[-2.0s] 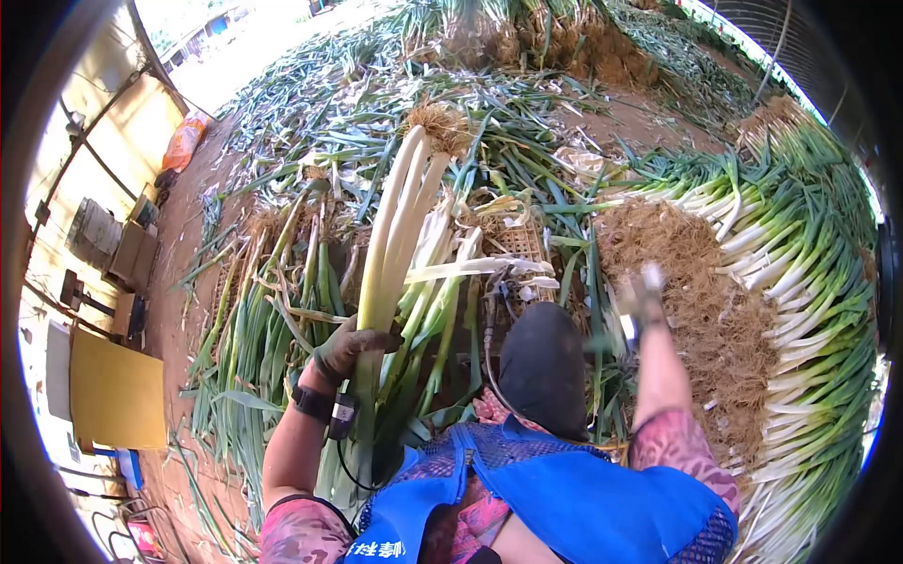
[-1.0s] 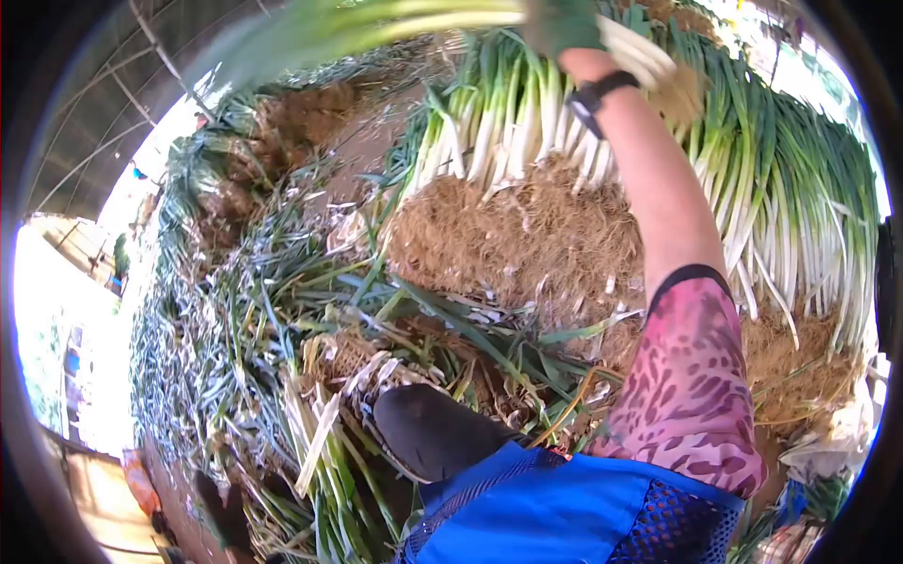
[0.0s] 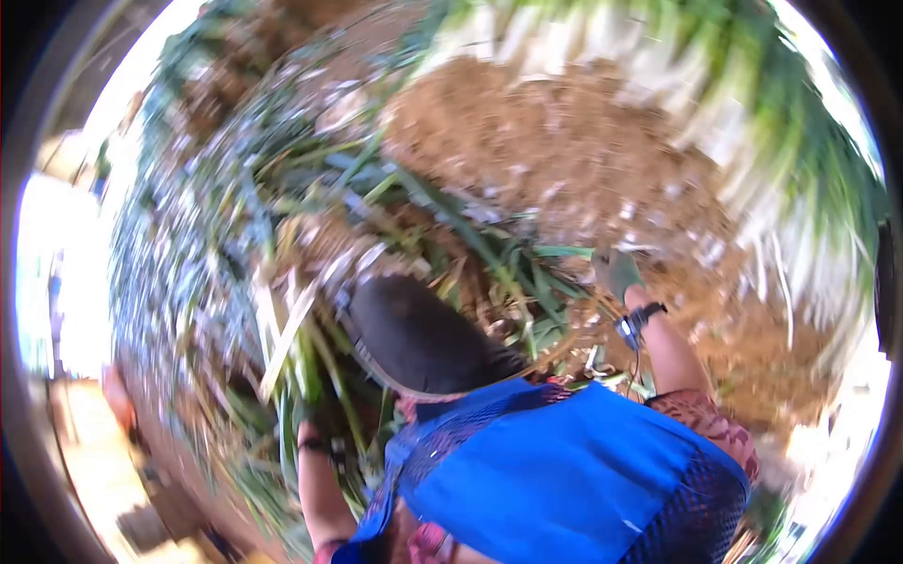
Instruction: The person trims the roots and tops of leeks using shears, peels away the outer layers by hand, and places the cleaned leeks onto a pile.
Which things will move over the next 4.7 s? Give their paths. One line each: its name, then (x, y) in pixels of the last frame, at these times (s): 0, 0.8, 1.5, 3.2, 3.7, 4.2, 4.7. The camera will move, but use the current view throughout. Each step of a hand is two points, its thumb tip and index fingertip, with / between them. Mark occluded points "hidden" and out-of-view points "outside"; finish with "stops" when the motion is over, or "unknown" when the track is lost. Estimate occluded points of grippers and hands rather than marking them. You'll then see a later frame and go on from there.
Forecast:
bunch of peeled leeks: (303, 360) (299, 384) (287, 378) (275, 373) (247, 359) (234, 389) (262, 401)
left hand: (329, 397)/(314, 392) (293, 434)/(298, 425) (278, 406)/(290, 400) (261, 420)/(270, 406) (243, 398)/(248, 380) (234, 404)/(234, 390) (265, 431)/(263, 408)
right hand: (596, 258)/(597, 258) (305, 333)/(304, 337) (283, 335)/(289, 339) (267, 363)/(261, 358) (238, 369)/(244, 367) (241, 392)/(231, 350) (216, 251)/(213, 248)

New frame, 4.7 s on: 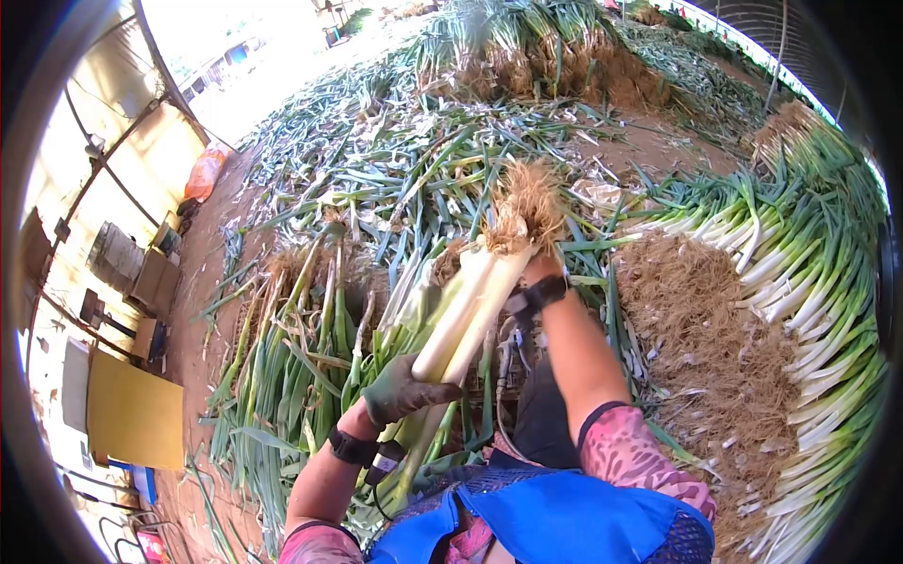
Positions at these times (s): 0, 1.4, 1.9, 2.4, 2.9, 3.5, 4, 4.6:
bunch of peeled leeks: (440, 360) (423, 354) (782, 222) (845, 447) hidden hidden hidden hidden
small bunch of peeled leeks: hidden hidden hidden hidden hidden (446, 372) (425, 356) (443, 365)
left hand: (460, 397)/(455, 372) (432, 392)/(428, 369) (478, 281)/(477, 229) (486, 358)/(483, 351) (479, 389)/(456, 370) (421, 376)/(418, 378) (408, 358)/(403, 352) (404, 348)/(400, 343)
right hand: (514, 216)/(506, 209) (420, 344)/(383, 337) (805, 241)/(806, 216) (823, 451)/(835, 455) (805, 410)/(819, 413) (463, 362)/(456, 366) (429, 357)/(423, 359) (480, 343)/(481, 345)

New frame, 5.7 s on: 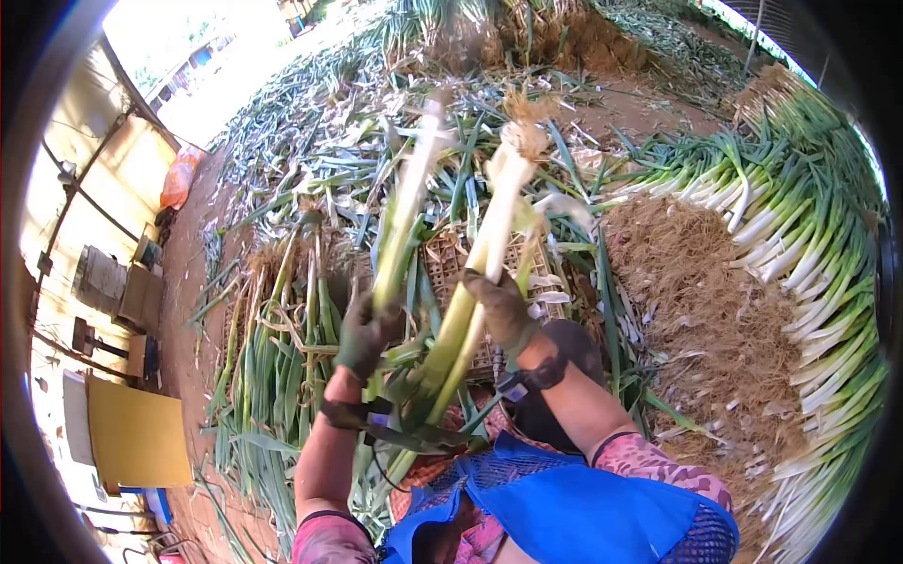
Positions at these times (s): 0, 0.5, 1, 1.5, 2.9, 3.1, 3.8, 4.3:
small bunch of peeled leeks: (444, 289) (414, 296) (403, 313) (425, 327) (348, 316) (381, 317) (450, 352) (453, 349)
long outer leek leaf: hidden hidden hidden hidden (469, 408) (531, 244) (514, 196) hidden
left hand: (390, 309)/(391, 299) (441, 326)/(420, 291) (427, 376)/(417, 324) (438, 373)/(423, 333) (374, 364)/(357, 332) (401, 357)/(378, 332) (457, 391)/(432, 361) (457, 394)/(445, 361)
right hand: (473, 274)/(465, 269) (458, 295)/(477, 241) (478, 235)/(464, 215) (585, 137)/(585, 134) (433, 384)/(422, 380) (520, 258)/(517, 254) (483, 256)/(497, 242) (531, 191)/(535, 179)

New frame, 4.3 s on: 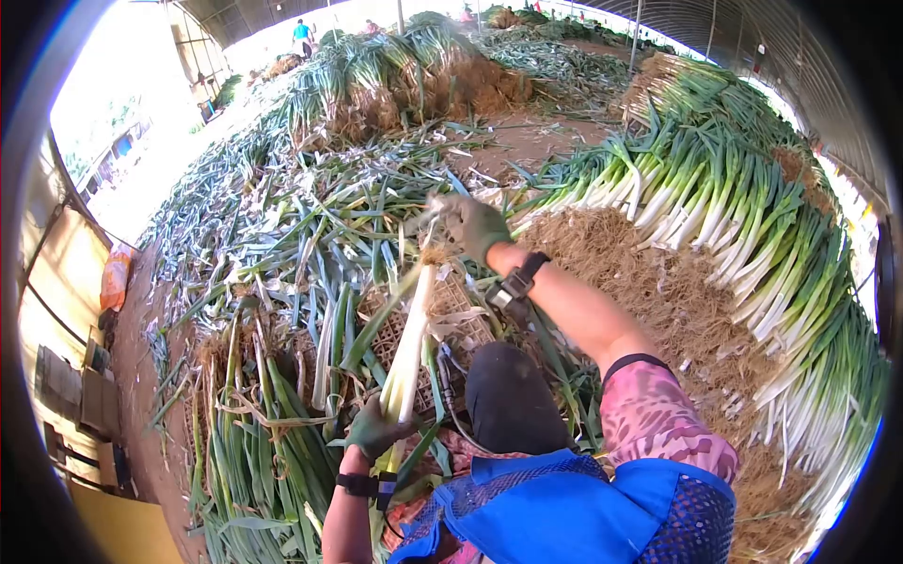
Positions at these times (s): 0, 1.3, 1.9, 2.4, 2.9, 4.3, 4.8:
small bunch of peeled leeks: (399, 388) (762, 136) hidden hidden hidden hidden hidden
large bundle of unpeeled leeks: (261, 430) (261, 430) (261, 430) (261, 430) (261, 430) (271, 442) (285, 440)
left hand: (414, 425)/(396, 400) (375, 294)/(364, 266) (386, 410)/(375, 406) (280, 446)/(275, 445) (292, 407)/(264, 395) (220, 451)/(219, 450) (236, 461)/(236, 452)
right hand: (431, 234)/(432, 223) (788, 197)/(793, 181) (780, 324)/(798, 326) (497, 327)/(490, 311) (408, 404)/(412, 388) (292, 427)/(290, 427) (303, 424)/(301, 429)

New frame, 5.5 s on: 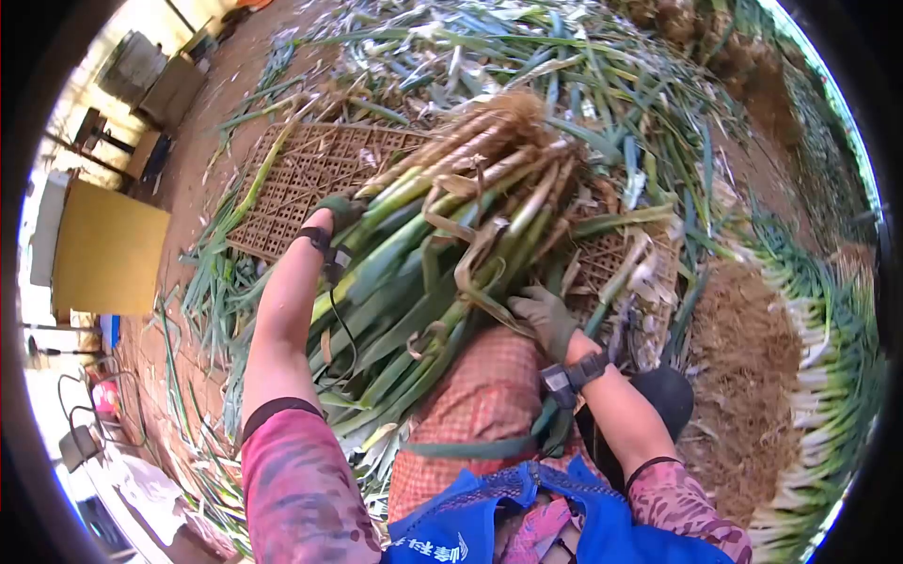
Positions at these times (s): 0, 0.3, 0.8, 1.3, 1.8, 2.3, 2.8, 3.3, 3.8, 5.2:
large bundle of unpeeled leeks: (423, 254) (393, 277) (427, 270) stops
metal trimming tool with hose: (624, 327) (618, 339) (634, 324) (624, 394) (578, 365) (617, 424) (596, 444) (599, 400) (605, 359) (608, 366)
thin leek: (600, 310) (600, 310) (600, 310) (600, 310) (600, 310) (551, 346) (570, 372) (585, 383) (584, 388) (713, 499)
left hand: (361, 206)/(358, 199) (433, 259)/(429, 237) (507, 429)/(490, 406) (486, 343)/(470, 323) (473, 322)/(459, 303) (556, 400)/(545, 375) (576, 412)/(558, 394) (585, 413)/(569, 401) (569, 404)/(554, 396) (516, 356)/(515, 318)
right hand: (523, 314)/(522, 297) (591, 377)/(620, 345) (631, 349)/(630, 346) (634, 415)/(623, 420) (571, 397)/(594, 372) (616, 462)/(615, 454) (600, 492)/(615, 466) (597, 438)/(612, 419) (605, 399)/(619, 383) (609, 397)/(625, 378)

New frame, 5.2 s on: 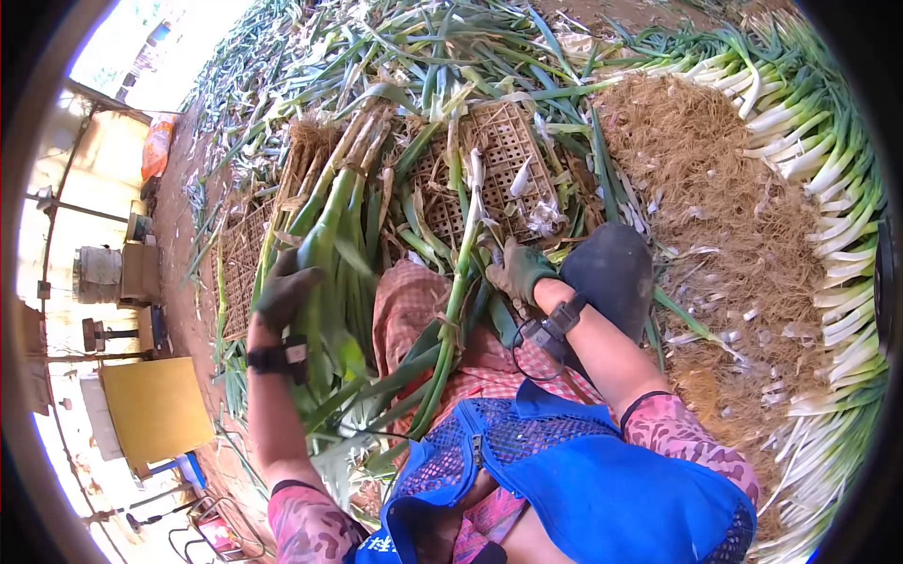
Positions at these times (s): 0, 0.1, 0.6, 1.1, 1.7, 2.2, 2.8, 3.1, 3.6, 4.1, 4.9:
metal trimming tool with hose: (495, 247) (492, 246) (487, 308) (453, 223) (473, 246) (464, 211) (447, 255) (463, 254) (464, 252) (487, 259) (479, 306)
thick leafy leek: (322, 240) (317, 243) (428, 280) (407, 280) (394, 278) (389, 289) (389, 286) (375, 284) stops
leek with brownish stem: hidden hidden hidden (320, 227) (320, 227) (320, 227) (320, 227) (319, 228) (334, 264) (321, 258) (428, 265)
left hand: (320, 273)/(319, 252) (311, 282)/(313, 258) (424, 268)/(427, 276) (420, 280)/(411, 269) (434, 281)/(431, 277) (427, 294)/(428, 292) (434, 291)/(432, 293) (316, 254)/(304, 233) (348, 268)/(339, 269) (333, 278)/(325, 279) (440, 284)/(430, 283)
right hand: (490, 270)/(510, 246) (490, 270)/(509, 249) (497, 353)/(501, 317) (446, 239)/(462, 241) (478, 284)/(491, 266) (458, 231)/(473, 237) (456, 283)/(473, 261) (468, 290)/(486, 265) (465, 283)/(482, 269) (483, 284)/(499, 278) (492, 346)/(502, 324)

